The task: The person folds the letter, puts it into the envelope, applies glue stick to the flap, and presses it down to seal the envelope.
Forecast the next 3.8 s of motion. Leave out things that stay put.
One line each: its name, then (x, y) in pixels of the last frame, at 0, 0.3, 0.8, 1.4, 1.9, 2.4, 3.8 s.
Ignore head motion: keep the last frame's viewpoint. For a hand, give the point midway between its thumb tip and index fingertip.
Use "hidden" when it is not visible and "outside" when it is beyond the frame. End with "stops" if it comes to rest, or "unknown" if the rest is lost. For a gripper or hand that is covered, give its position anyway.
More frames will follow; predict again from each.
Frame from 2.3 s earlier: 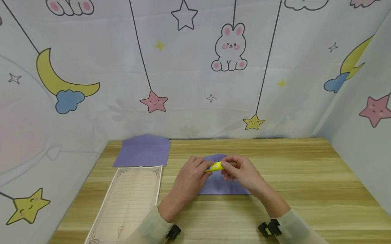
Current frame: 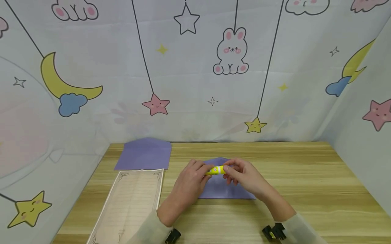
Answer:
yellow glue stick: (213, 171) (212, 171) (213, 171) (211, 169) (207, 166) (204, 164) (201, 162)
yellow glue stick cap: (224, 169) (225, 169) (225, 169) (227, 165) (242, 156) (268, 155) hidden
left hand: (209, 170) (209, 170) (209, 170) (206, 169) (203, 165) (202, 164) (197, 160)
right hand: (220, 166) (219, 168) (221, 166) (223, 165) (237, 155) (261, 153) (242, 153)

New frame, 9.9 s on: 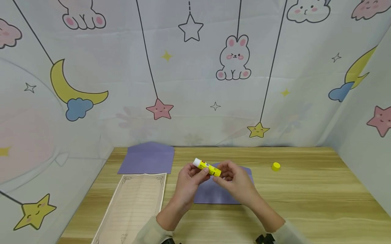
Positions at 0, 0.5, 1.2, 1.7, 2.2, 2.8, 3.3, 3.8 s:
yellow glue stick: (207, 167) (207, 168) (207, 167) (208, 167) (218, 160) (239, 166) (237, 172) (228, 178)
left hand: (203, 166) (203, 166) (203, 166) (205, 165) (203, 165) (205, 178) (208, 185) unknown
right hand: (211, 173) (212, 171) (211, 172) (211, 170) (221, 162) (237, 163) (232, 169) (223, 173)

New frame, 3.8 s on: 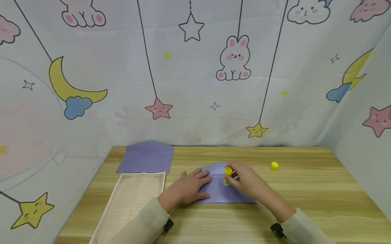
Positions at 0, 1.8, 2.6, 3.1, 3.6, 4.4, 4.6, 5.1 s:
yellow glue stick: (227, 177) (233, 176) (219, 174) (236, 174) (239, 165) (228, 154) (223, 153) (218, 155)
right hand: (222, 172) (227, 173) (213, 172) (229, 171) (233, 163) (230, 154) (224, 156) (219, 158)

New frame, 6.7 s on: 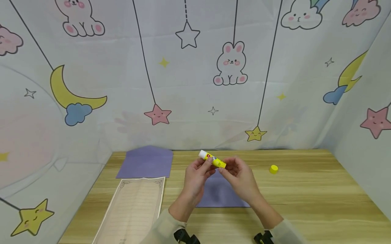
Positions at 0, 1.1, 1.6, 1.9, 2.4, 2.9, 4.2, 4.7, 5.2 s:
right hand: (217, 164) (218, 164) (216, 166) (217, 164) (217, 165) (218, 165) (218, 165) (217, 167) (228, 162)

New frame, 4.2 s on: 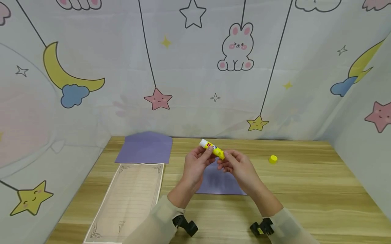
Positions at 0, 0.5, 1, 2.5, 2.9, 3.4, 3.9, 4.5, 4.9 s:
yellow glue stick: (212, 149) (212, 149) (207, 148) (204, 157) (204, 154) (207, 154) (209, 155) stops
yellow glue stick cap: (273, 159) (273, 159) (273, 159) (272, 159) (257, 150) (234, 148) (227, 151) (224, 153) (224, 153)
left hand: (209, 146) (209, 146) (205, 144) (203, 156) (203, 154) (206, 154) (207, 155) stops
right hand: (218, 153) (217, 156) (228, 150) (265, 157) (252, 148) (231, 147) (224, 151) (221, 153) (221, 153)

